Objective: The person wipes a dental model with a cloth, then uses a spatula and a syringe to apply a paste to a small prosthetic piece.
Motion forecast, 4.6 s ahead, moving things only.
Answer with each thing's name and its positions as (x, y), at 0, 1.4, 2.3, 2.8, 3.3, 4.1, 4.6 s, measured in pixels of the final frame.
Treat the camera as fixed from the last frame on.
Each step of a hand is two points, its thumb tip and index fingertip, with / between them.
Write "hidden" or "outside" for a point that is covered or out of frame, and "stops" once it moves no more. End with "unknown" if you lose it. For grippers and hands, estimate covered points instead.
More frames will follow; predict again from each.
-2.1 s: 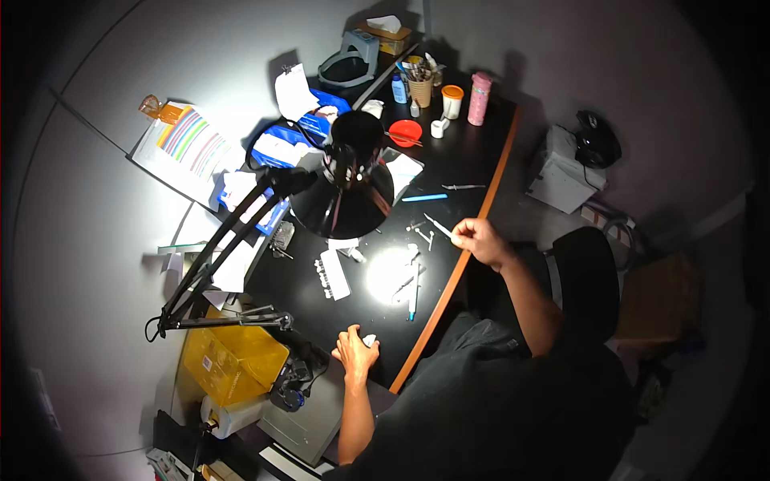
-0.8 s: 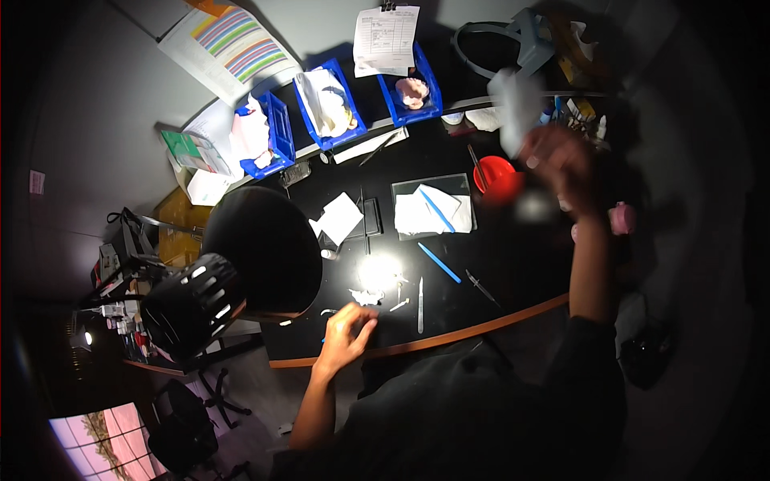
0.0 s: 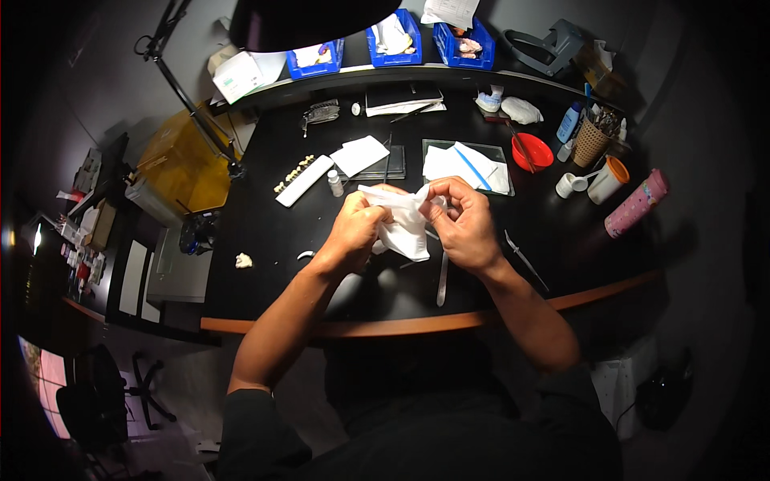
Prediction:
white tissue: (401, 221) (357, 208) (358, 221) (358, 224) (364, 222) (361, 218) (365, 215)
right hand: (419, 205)/(422, 202) (403, 220)/(402, 212) (414, 210)/(408, 203) (415, 210)/(404, 207) (414, 213)/(404, 210) (413, 218)/(405, 209) (412, 221)/(416, 203)

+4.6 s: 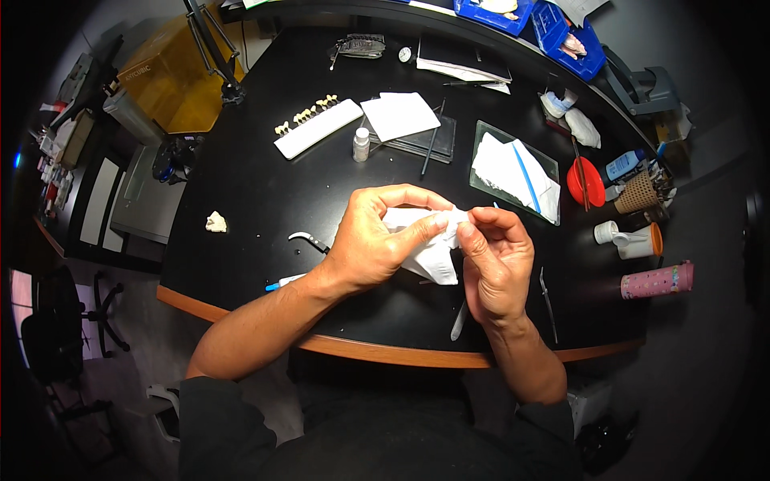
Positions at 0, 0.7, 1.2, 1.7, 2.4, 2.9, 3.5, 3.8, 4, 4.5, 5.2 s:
white tissue: (431, 244) (412, 231) (411, 225) (411, 228) (405, 234) (412, 241) stops
tiny prosthetic tooth: hidden (454, 224) (449, 227) (445, 232) (441, 234) (443, 227) hidden hidden hidden hidden hidden
left hand: (445, 221)/(448, 212) (444, 235)/(441, 208) (441, 231)/(434, 196) (439, 233)/(439, 200) (437, 241)/(437, 206) (439, 231)/(436, 224) (436, 226)/(434, 216) (433, 222)/(433, 211) (434, 220)/(435, 206) (433, 220)/(435, 206) (440, 225)/(439, 211)
right hand: (460, 232)/(471, 209) (457, 231)/(466, 208) (452, 229)/(455, 208) (448, 233)/(448, 225) (451, 236)/(446, 228) (449, 235)/(445, 224) (450, 233)/(444, 222) (450, 231)/(442, 219) (448, 231)/(439, 217) (448, 230)/(438, 218) (449, 233)/(453, 222)

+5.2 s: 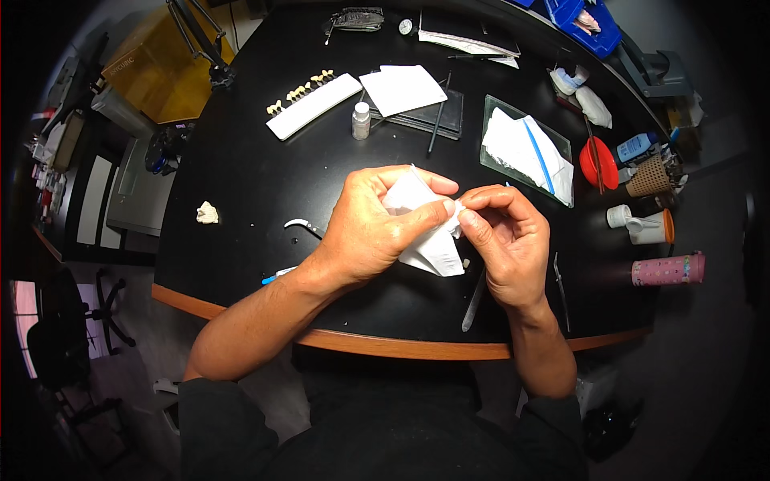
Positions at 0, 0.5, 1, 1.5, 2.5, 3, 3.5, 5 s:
white tissue: (425, 226) (425, 225) (426, 217) (426, 221) (434, 227) (438, 229) (426, 225) (438, 237)
left hand: (452, 209)/(450, 193) (453, 209)/(450, 193) (458, 212)/(453, 193) (458, 212)/(456, 190) (460, 216)/(462, 203) (457, 209)/(457, 200) (458, 226)/(460, 218) (456, 210)/(457, 207)

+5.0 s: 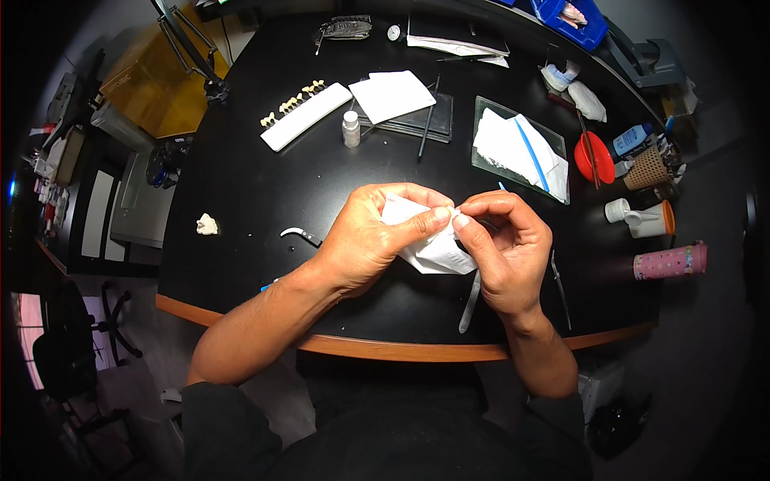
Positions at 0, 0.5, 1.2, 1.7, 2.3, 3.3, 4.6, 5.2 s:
white tissue: (428, 240) (429, 239) (422, 242) (425, 229) (427, 233) (424, 231) (413, 235) (412, 236)
left hand: (444, 213)/(446, 209) (442, 211)/(445, 207) (439, 213)/(446, 213) (449, 223)/(448, 205) (445, 223)/(451, 197) (441, 219)/(446, 199) (450, 231)/(449, 215) (447, 229)/(448, 214)
right hand: (457, 219)/(463, 214) (472, 219)/(470, 205) (450, 222)/(455, 207) (467, 216)/(461, 214) (476, 208)/(447, 197) (468, 209)/(447, 207) (470, 214)/(459, 223) (472, 214)/(458, 227)

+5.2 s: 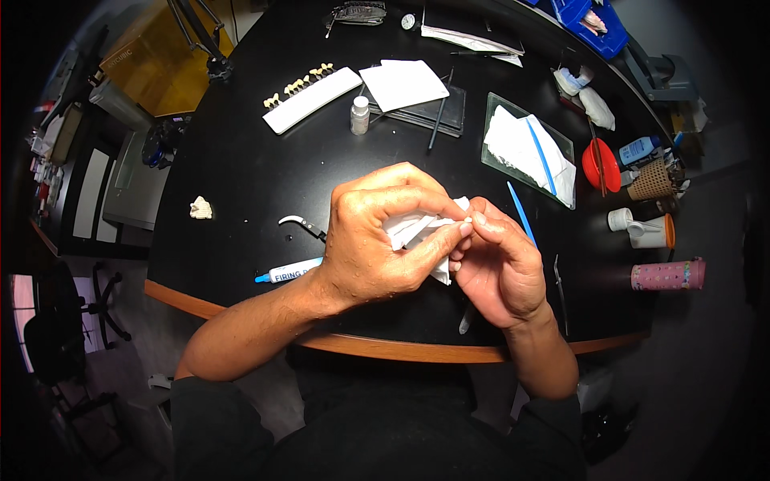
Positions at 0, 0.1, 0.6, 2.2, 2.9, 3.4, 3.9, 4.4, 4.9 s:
white tissue: (421, 232) (421, 232) (422, 230) (423, 233) (421, 233) (423, 231) (427, 235) (434, 246) (268, 154)
left hand: (458, 226)/(461, 211) (458, 225)/(460, 211) (456, 224)/(459, 209) (458, 224)/(465, 207) (457, 224)/(465, 208) (461, 225)/(461, 209) (459, 208)/(454, 204) (449, 216)/(455, 208) (271, 121)/(279, 136)
right hand: (485, 213)/(469, 226) (484, 213)/(468, 226) (482, 212)/(467, 222) (485, 215)/(469, 220) (485, 212)/(469, 222) (483, 214)/(470, 221) (462, 216)/(465, 200) (469, 208)/(470, 201) (551, 170)/(548, 165)

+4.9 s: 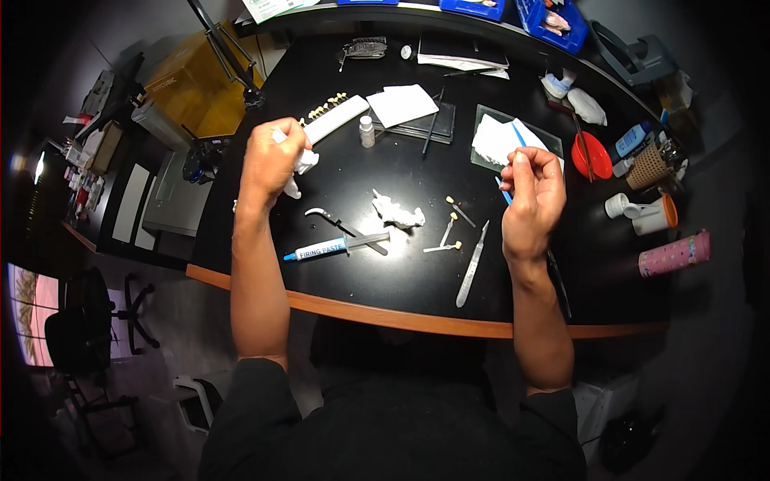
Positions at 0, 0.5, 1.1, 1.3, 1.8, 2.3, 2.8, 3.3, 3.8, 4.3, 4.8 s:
white tissue: (297, 162) (310, 202) (309, 183) stops
white plaster dental model: hidden hidden hidden hidden outside (396, 92) (435, 186) (434, 198) (437, 198) (436, 200) (437, 207)
left hand: (299, 138)/(305, 150) (341, 170)/(331, 161) outside outside outside (393, 88)/(393, 76) (445, 218)/(436, 163) (442, 222)/(434, 180) (443, 217)/(432, 187) (445, 219)/(436, 195) (445, 230)/(434, 194)
right hand: (517, 155)/(515, 152) (476, 168)/(478, 169) (424, 211)/(427, 204) (421, 211)/(422, 204) (436, 195)/(437, 192) (481, 162)/(482, 162) (470, 176)/(471, 172) (451, 205)/(449, 198) (458, 207)/(449, 192) (461, 205)/(449, 190) (456, 206)/(452, 199)

